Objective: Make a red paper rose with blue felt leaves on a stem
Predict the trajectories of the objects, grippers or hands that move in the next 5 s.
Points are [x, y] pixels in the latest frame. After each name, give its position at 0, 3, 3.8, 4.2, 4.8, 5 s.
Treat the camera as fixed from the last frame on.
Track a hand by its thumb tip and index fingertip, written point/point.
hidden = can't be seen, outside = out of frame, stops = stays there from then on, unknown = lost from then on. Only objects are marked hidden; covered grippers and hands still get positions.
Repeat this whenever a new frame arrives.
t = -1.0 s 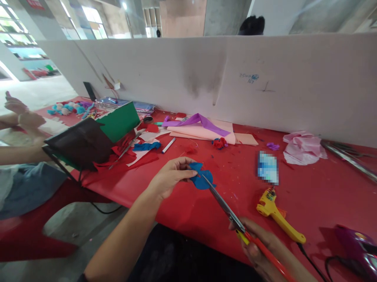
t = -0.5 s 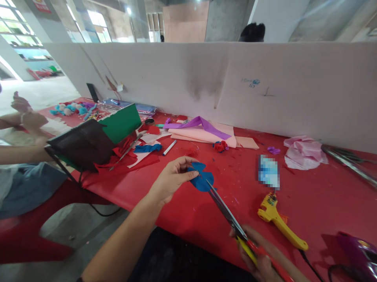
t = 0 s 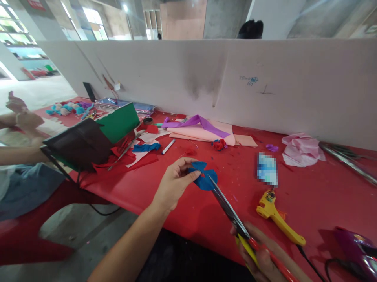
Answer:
scissors with red and yellow handles: [239, 224] [233, 226] [232, 220] [232, 220] [225, 184] [225, 183]
blue felt leaf cutout: [204, 177] [205, 183] [216, 192] [215, 190] [204, 183] [199, 179]
left hand: [201, 171]/[199, 163] [205, 179]/[199, 180] [218, 192]/[214, 195] [217, 192]/[212, 193] [202, 181]/[198, 179] [197, 176]/[195, 173]
right hand: [261, 248]/[228, 231] [228, 243]/[232, 220] [228, 230]/[227, 214] [227, 230]/[226, 215] [228, 195]/[229, 187] [228, 192]/[228, 187]

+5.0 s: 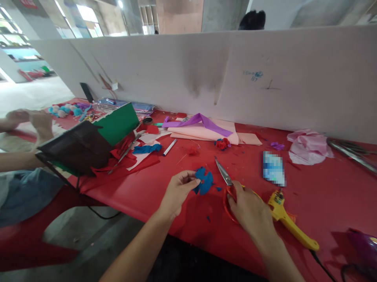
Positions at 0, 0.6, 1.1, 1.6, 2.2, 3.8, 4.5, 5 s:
scissors with red and yellow handles: [230, 184] [236, 192] stops
blue felt leaf cutout: [204, 183] [206, 164] [212, 162] [213, 161] [213, 162] [212, 161] [210, 159] [209, 158]
red paper rose on a stem: [193, 150] [193, 150] [196, 142] [206, 138] [211, 144] [203, 152] [208, 149] [207, 148]
left hand: [202, 179]/[199, 176] [185, 159]/[186, 156] [192, 152]/[191, 154] [211, 152]/[208, 151] [215, 156]/[213, 155] [205, 157]/[204, 155] stops
right hand: [234, 194]/[234, 189] [207, 162]/[207, 163] [215, 160]/[214, 162] [216, 160]/[215, 161] [217, 158]/[216, 160] [212, 164]/[214, 161] [211, 162]/[212, 163] [210, 163]/[211, 162]

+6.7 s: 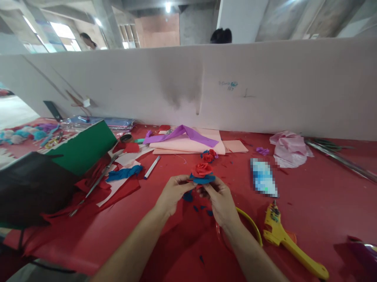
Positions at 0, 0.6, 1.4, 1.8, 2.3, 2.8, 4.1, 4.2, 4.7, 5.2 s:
blue felt leaf cutout: [203, 179] [202, 181] [200, 182] [196, 187] [192, 183] [196, 186] [198, 184] [199, 184] [198, 185] [136, 220]
red paper rose on a stem: [202, 170] [200, 171] [200, 174] [201, 181] [198, 179] [204, 181] [200, 173] [200, 174] [218, 172] [167, 177]
left hand: [199, 183]/[201, 182] [202, 182]/[201, 185] [203, 183]/[201, 184] [201, 185]/[199, 190] [199, 182]/[197, 181] [201, 186]/[198, 184] [202, 183]/[198, 172] [201, 183]/[198, 168] [193, 192]/[194, 185] [122, 218]/[134, 218]
right hand: [202, 181]/[201, 180] [201, 182]/[201, 179] [200, 184]/[201, 176] [201, 187]/[202, 177] [207, 184]/[207, 177] [210, 182]/[210, 181] [203, 185]/[205, 184] [204, 186]/[206, 181] [212, 179]/[214, 174] [165, 184]/[171, 184]

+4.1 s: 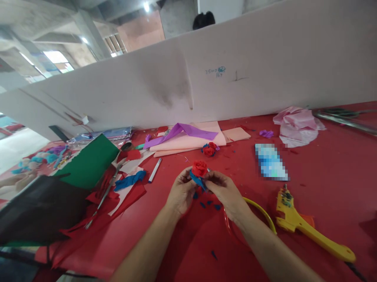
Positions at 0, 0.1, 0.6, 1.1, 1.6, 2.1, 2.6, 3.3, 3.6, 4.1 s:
blue felt leaf cutout: [198, 181] [199, 181] [199, 181] [140, 225] [160, 232] [184, 258] outside outside outside outside
red paper rose on a stem: [200, 169] [201, 170] [218, 164] [170, 178] [171, 182] stops
left hand: [201, 179]/[197, 169] [201, 180]/[196, 164] [196, 190]/[195, 182] [126, 225]/[139, 224] [153, 240]/[151, 225] [174, 261]/[170, 228] outside/[193, 265] [182, 267]/[194, 265] outside/[196, 277] outside/[172, 278]
right hand: [203, 181]/[205, 179] [204, 181]/[206, 176] [210, 173]/[212, 168] [168, 185]/[173, 185] [167, 221]/[168, 208] [190, 263]/[193, 244] outside/[201, 276] outside/[203, 255] outside/[197, 252] outside/[185, 264]

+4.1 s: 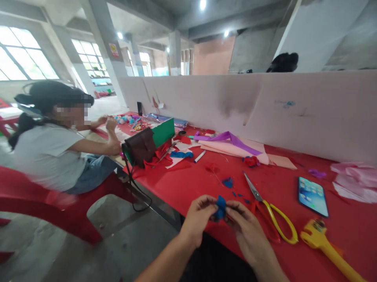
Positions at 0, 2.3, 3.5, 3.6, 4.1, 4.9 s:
blue felt strip: [181, 154] [218, 183] [219, 195] [220, 191] [214, 188] [225, 173]
left hand: [220, 205]/[220, 204] [220, 170]/[220, 171] [208, 180]/[207, 180] [207, 180]/[206, 178] [192, 193]/[200, 183] [227, 160]/[223, 168]
right hand: [226, 207]/[227, 204] [269, 218]/[269, 209] unknown

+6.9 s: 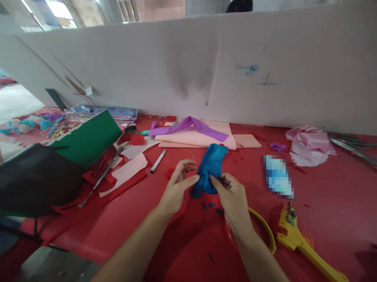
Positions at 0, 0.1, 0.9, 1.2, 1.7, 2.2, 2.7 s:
blue felt strip: [210, 168] [213, 167] [211, 174] [208, 174] [203, 172] [205, 171] [205, 170]
left hand: [201, 182]/[198, 166] [205, 183]/[201, 174] unknown
right hand: [210, 176]/[210, 177] [210, 176]/[210, 177] [208, 177]/[208, 179] [216, 174]/[212, 180] [206, 180]/[205, 176] [209, 177]/[208, 183] [210, 176]/[210, 186]

